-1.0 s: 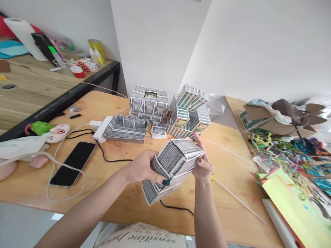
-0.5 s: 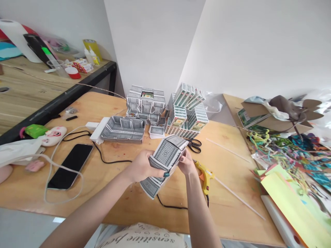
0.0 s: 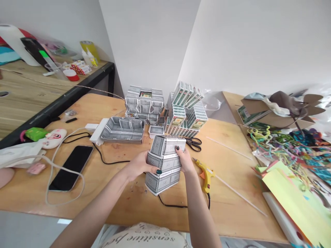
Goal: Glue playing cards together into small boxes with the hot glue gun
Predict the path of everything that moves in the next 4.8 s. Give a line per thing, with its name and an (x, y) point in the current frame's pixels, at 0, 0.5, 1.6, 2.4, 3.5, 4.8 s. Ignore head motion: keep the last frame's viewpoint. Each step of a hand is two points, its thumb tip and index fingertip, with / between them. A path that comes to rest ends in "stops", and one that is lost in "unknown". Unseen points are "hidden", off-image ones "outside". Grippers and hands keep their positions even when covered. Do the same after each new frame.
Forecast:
grey patterned playing-card box: (164, 164) (170, 159) (173, 158) (164, 168) (170, 160) (162, 159)
left hand: (161, 173)/(163, 155) (165, 171)/(162, 150) (160, 168)/(155, 148) (161, 173)/(164, 163) (160, 178)/(163, 156) (149, 146)/(154, 145)
right hand: (176, 148)/(173, 144) (182, 151)/(181, 143) (183, 156)/(187, 144) (177, 155)/(176, 149) (181, 156)/(183, 145) (181, 159)/(182, 145)

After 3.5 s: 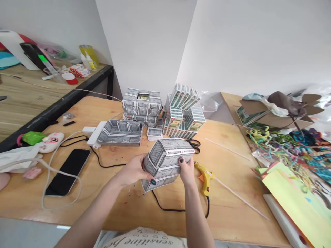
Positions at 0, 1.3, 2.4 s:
grey patterned playing-card box: (167, 163) (158, 161) (169, 164)
left hand: (156, 182)/(160, 159) (145, 148)/(152, 147) (149, 165)/(153, 149)
right hand: (178, 158)/(181, 148) (178, 162)/(179, 147) (193, 151)/(186, 146)

